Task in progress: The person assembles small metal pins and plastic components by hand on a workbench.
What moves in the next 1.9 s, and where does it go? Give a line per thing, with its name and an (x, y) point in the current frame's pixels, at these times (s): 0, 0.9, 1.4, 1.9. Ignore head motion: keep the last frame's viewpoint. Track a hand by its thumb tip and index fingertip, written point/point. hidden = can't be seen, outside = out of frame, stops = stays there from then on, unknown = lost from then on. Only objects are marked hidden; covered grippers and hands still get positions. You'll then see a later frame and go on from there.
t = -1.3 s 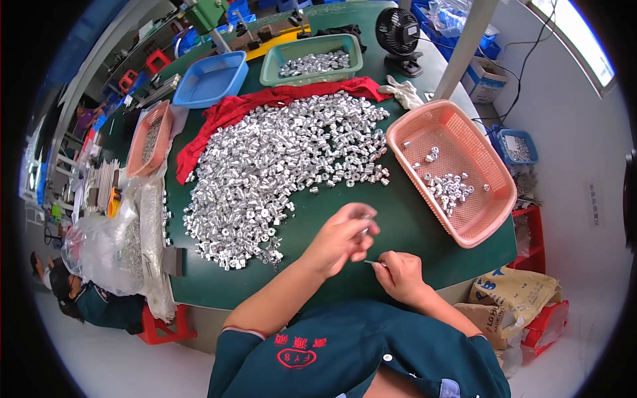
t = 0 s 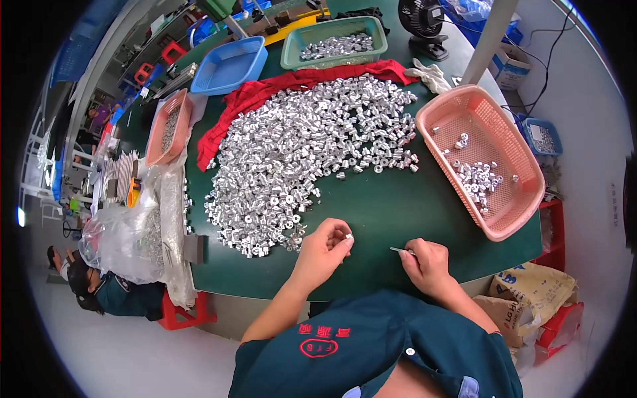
small silver bushing: (349, 237) (374, 250) stops
left hand: (343, 236)/(340, 229) (378, 257)/(376, 243) (377, 253)/(378, 244) (380, 253)/(378, 256)
right hand: (402, 252)/(410, 251) (394, 251)/(402, 250) (393, 256)/(402, 252) (388, 257)/(397, 254)

